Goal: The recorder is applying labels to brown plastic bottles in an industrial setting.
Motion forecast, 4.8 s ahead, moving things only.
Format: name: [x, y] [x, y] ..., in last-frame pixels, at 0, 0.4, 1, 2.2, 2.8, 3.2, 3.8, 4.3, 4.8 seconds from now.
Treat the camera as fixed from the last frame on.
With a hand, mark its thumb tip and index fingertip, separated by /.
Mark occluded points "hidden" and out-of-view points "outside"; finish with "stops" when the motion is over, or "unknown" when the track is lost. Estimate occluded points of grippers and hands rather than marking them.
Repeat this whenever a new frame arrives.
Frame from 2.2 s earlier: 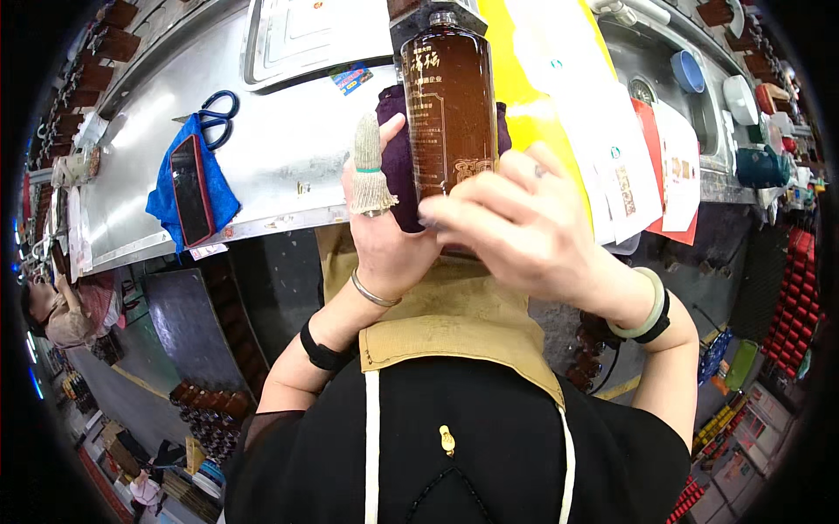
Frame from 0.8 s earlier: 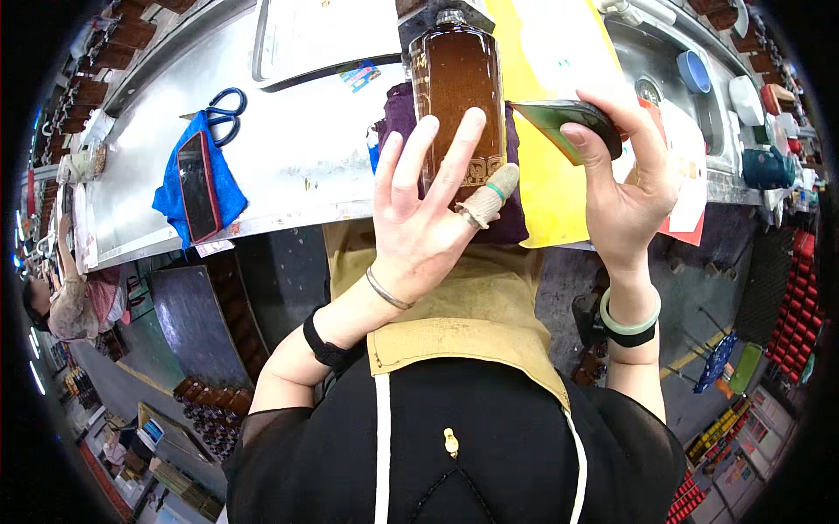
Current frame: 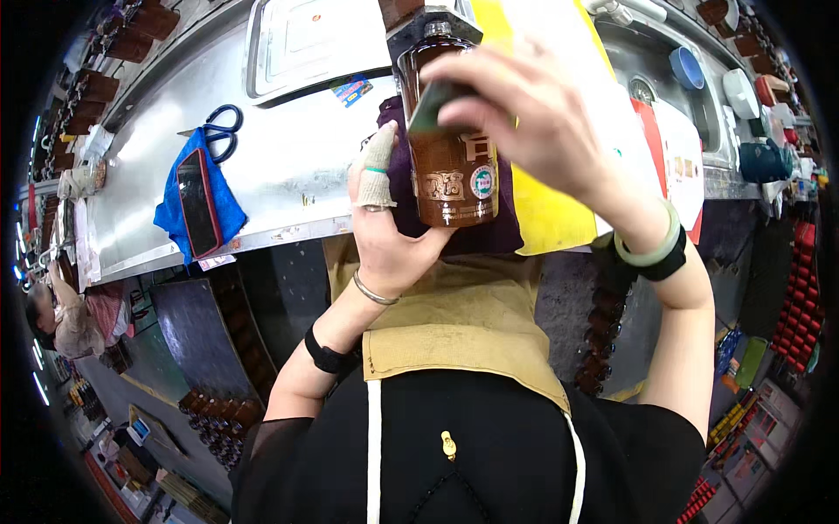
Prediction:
dark green scraper card: [439, 105] [436, 67] [428, 239] [484, 166] [479, 177] [447, 292] [543, 151] [500, 180] [505, 199]
left hand: [453, 211]/[394, 127] [440, 214]/[391, 133] [452, 209]/[393, 126] [428, 213]/[402, 144] [439, 208]/[400, 133] [430, 213]/[409, 143] [436, 210]/[465, 184] [427, 215]/[427, 163] [419, 213]/[433, 173]
right hand: [458, 114]/[447, 91] [456, 91]/[442, 66] [459, 229]/[435, 217] [495, 209]/[472, 202] [498, 211]/[476, 204] [479, 270]/[455, 267] [541, 150]/[553, 125] [509, 208]/[490, 204] [514, 179]/[534, 145]

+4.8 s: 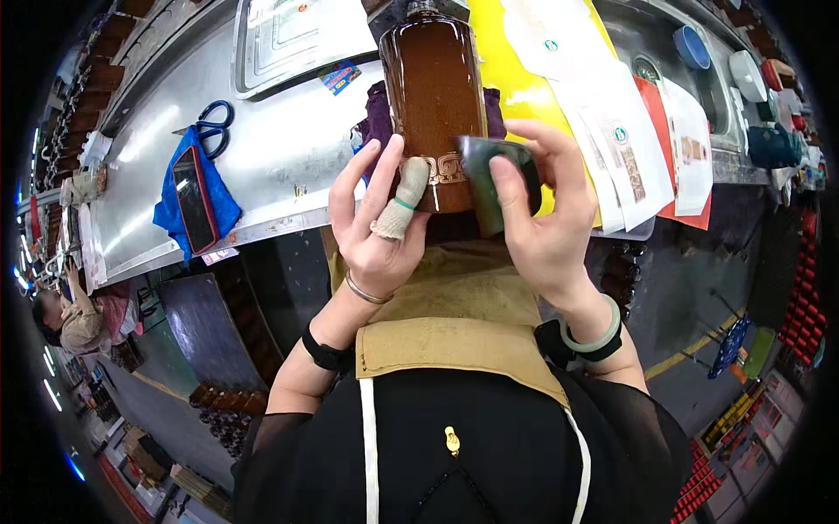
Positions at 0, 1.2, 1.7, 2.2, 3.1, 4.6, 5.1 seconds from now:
brown bottle with gold lettering: [434, 107] [436, 111] [441, 107] [440, 108] [437, 105] [437, 110] [484, 194]
dark green scraper card: [497, 181] [460, 220] [447, 229] [474, 159] [436, 187] [615, 180] [583, 41]
left hand: [410, 199]/[421, 157] [427, 192]/[385, 125] [434, 191]/[384, 119] [435, 194]/[383, 119] [441, 191]/[389, 112] [408, 77]/[411, 68] [442, 137]/[483, 119]
right hand: [506, 160]/[525, 123] [504, 215]/[473, 204] [487, 242]/[452, 231] [492, 207]/[456, 193] [472, 203]/[444, 204] [637, 159]/[613, 137] [521, 26]/[531, 25]

